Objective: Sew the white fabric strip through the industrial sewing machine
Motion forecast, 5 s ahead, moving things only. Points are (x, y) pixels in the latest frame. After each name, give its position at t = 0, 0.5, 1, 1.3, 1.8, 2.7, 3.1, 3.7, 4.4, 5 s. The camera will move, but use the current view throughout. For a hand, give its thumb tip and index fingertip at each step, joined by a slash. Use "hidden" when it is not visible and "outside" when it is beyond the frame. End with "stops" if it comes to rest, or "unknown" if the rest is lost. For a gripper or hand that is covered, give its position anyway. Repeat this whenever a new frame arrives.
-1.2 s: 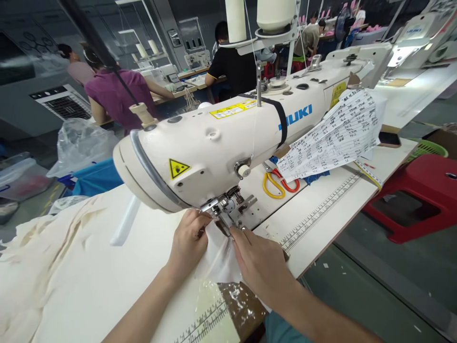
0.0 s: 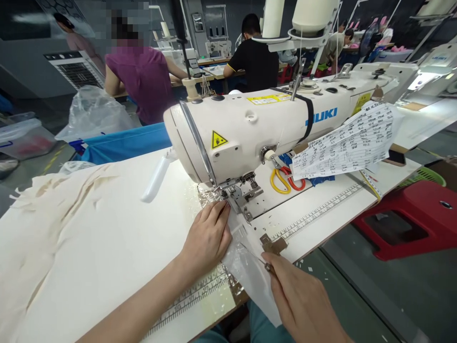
sheer white fabric piece: (250, 267) (250, 258) (243, 248) (239, 241) (237, 236) (212, 200) (210, 197) (207, 192) (206, 190) (201, 180)
wooden-handled awl: (266, 266) (261, 261) (251, 248) (244, 238) (246, 243) (275, 240) (274, 240) (269, 240) (267, 246) (265, 252)
long white elastic tape: hidden hidden hidden hidden hidden (262, 262) (262, 261) (260, 263) (256, 257) (252, 252)
left hand: (229, 226)/(232, 207) (233, 238)/(239, 217) (229, 230)/(233, 210) (224, 222)/(229, 206) (233, 229)/(234, 211) (235, 237)/(236, 215) (235, 237)/(236, 215) (233, 231)/(234, 209) (224, 223)/(229, 206) (218, 212)/(224, 202)
right hand: (278, 273)/(262, 256) (272, 266)/(256, 252) (260, 253)/(246, 241) (254, 245)/(241, 234) (253, 249)/(241, 236) (272, 243)/(261, 233) (272, 243)/(262, 233) (266, 242)/(257, 230) (236, 235)/(230, 230) (273, 269)/(259, 243)

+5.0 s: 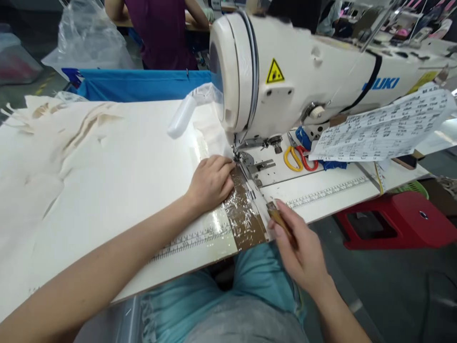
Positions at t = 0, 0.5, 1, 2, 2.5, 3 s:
wooden-handled awl: (276, 213) (260, 251) (263, 267) (274, 277) (281, 282) (287, 287)
long white elastic tape: (263, 212) (267, 215) (263, 237) (255, 298) outside outside
left hand: (231, 174)/(236, 167) (232, 278)/(248, 266) (260, 293)/(258, 293) unknown
right hand: (279, 229)/(272, 204) (258, 251)/(250, 252) (254, 271)/(251, 263) (267, 281)/(264, 267) outside/(267, 332) (281, 295)/(277, 282)

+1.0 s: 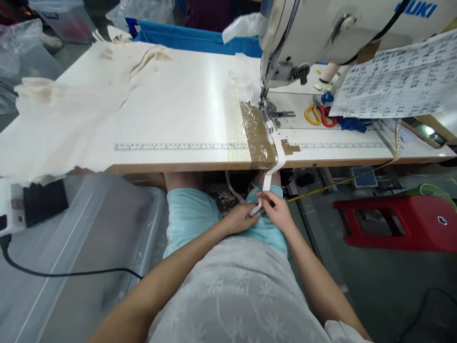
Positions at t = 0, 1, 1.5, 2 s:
wooden-handled awl: (266, 197) (274, 203) (278, 206) (283, 210)
long white elastic tape: (270, 175) (254, 217) (245, 232) (239, 238)
right hand: (258, 196)/(255, 195) (267, 202)/(266, 197) (267, 232)/(261, 225) (277, 214)/(275, 210)

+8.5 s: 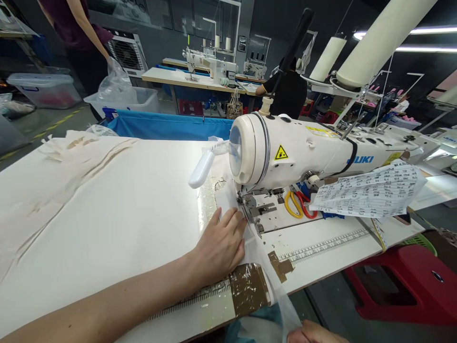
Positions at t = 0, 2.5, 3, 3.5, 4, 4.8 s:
sheer white fabric piece: (258, 255) (251, 252) (261, 262) (242, 248) (249, 257) (245, 250)
wooden-handled awl: hidden hidden hidden (262, 286) (259, 237) (250, 229)
left hand: (244, 239)/(248, 220) (242, 236)/(246, 217) (236, 219)/(242, 215) (239, 209)/(238, 213) (238, 210)/(240, 213) (239, 207)/(235, 213)

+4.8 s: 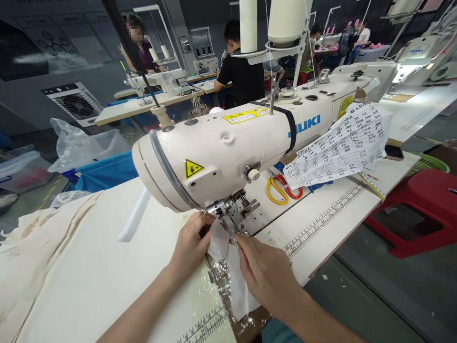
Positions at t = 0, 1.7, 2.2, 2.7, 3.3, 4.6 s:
sheer white fabric piece: (234, 267) (263, 288) (260, 295) (250, 304) (243, 294) (232, 281)
wooden-handled awl: (234, 241) hidden hidden (279, 292) (259, 268) hidden
left hand: (215, 223)/(215, 229) (212, 245)/(225, 226) (212, 240)/(226, 224) (210, 237)/(224, 224) (211, 239)/(221, 223) (217, 223)/(220, 227)

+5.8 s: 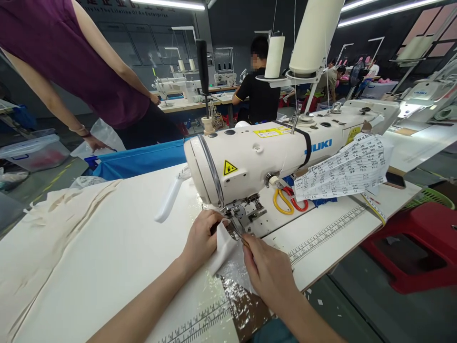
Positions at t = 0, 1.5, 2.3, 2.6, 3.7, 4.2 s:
sheer white fabric piece: (228, 255) (231, 257) (240, 285) (251, 293) (253, 282) (248, 275)
wooden-handled awl: (241, 240) (240, 240) (265, 291) (278, 306) (264, 275) (256, 271)
left hand: (225, 221)/(226, 226) (225, 221)/(225, 224) (224, 234)/(236, 231) (229, 244)/(237, 229) (232, 254)/(240, 229) (234, 256)/(241, 235)
right hand: (249, 245)/(241, 238) (247, 247)/(241, 238) (271, 296)/(258, 280) (291, 316)/(271, 293) (275, 285)/(260, 270) (269, 279)/(253, 266)

